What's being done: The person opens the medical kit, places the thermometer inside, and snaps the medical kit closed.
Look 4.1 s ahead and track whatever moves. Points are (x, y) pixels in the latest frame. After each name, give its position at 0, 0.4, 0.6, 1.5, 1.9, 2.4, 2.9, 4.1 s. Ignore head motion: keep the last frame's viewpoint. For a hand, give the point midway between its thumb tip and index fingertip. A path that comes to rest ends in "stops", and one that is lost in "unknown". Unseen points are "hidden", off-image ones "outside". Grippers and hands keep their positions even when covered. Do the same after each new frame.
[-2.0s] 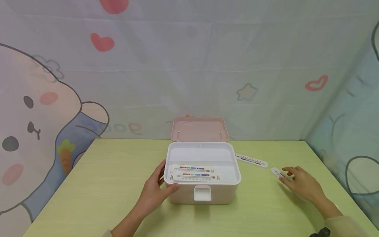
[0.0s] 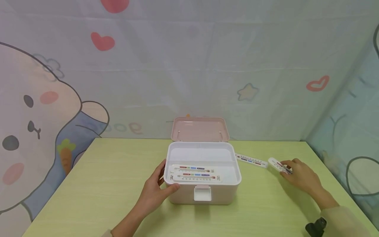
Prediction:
white thermometer with colored scale: (283, 168) (280, 159) (277, 156) (259, 149) (252, 149) (239, 151) (225, 155) (199, 164)
right hand: (274, 166) (270, 158) (268, 154) (250, 148) (243, 148) (231, 150) (218, 154) (195, 161)

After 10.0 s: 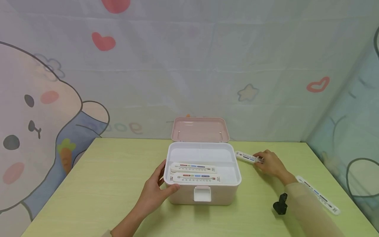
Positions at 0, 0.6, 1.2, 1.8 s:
white thermometer with colored scale: (252, 159) (255, 152) (255, 147) (253, 144)
right hand: (249, 157) (253, 152) (254, 148) (252, 145)

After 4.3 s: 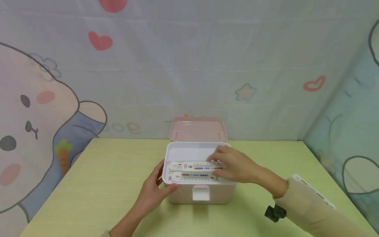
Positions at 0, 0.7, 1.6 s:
white thermometer with colored scale: (204, 167) (194, 172) (191, 177)
right hand: (208, 165) (199, 169) (198, 167)

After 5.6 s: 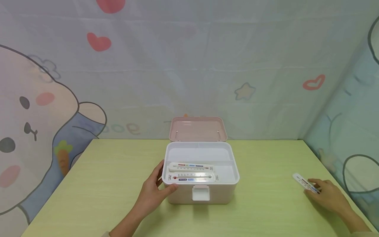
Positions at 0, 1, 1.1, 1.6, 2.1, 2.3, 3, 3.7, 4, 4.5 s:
white thermometer with colored scale: (312, 189) (308, 181) (306, 179) (297, 168) (282, 159) (277, 157) (257, 151) (234, 151) (225, 151) (210, 157)
right hand: (297, 181) (296, 176) (294, 174) (286, 165) (272, 157) (267, 155) (248, 149) (227, 149) (219, 150) (205, 154)

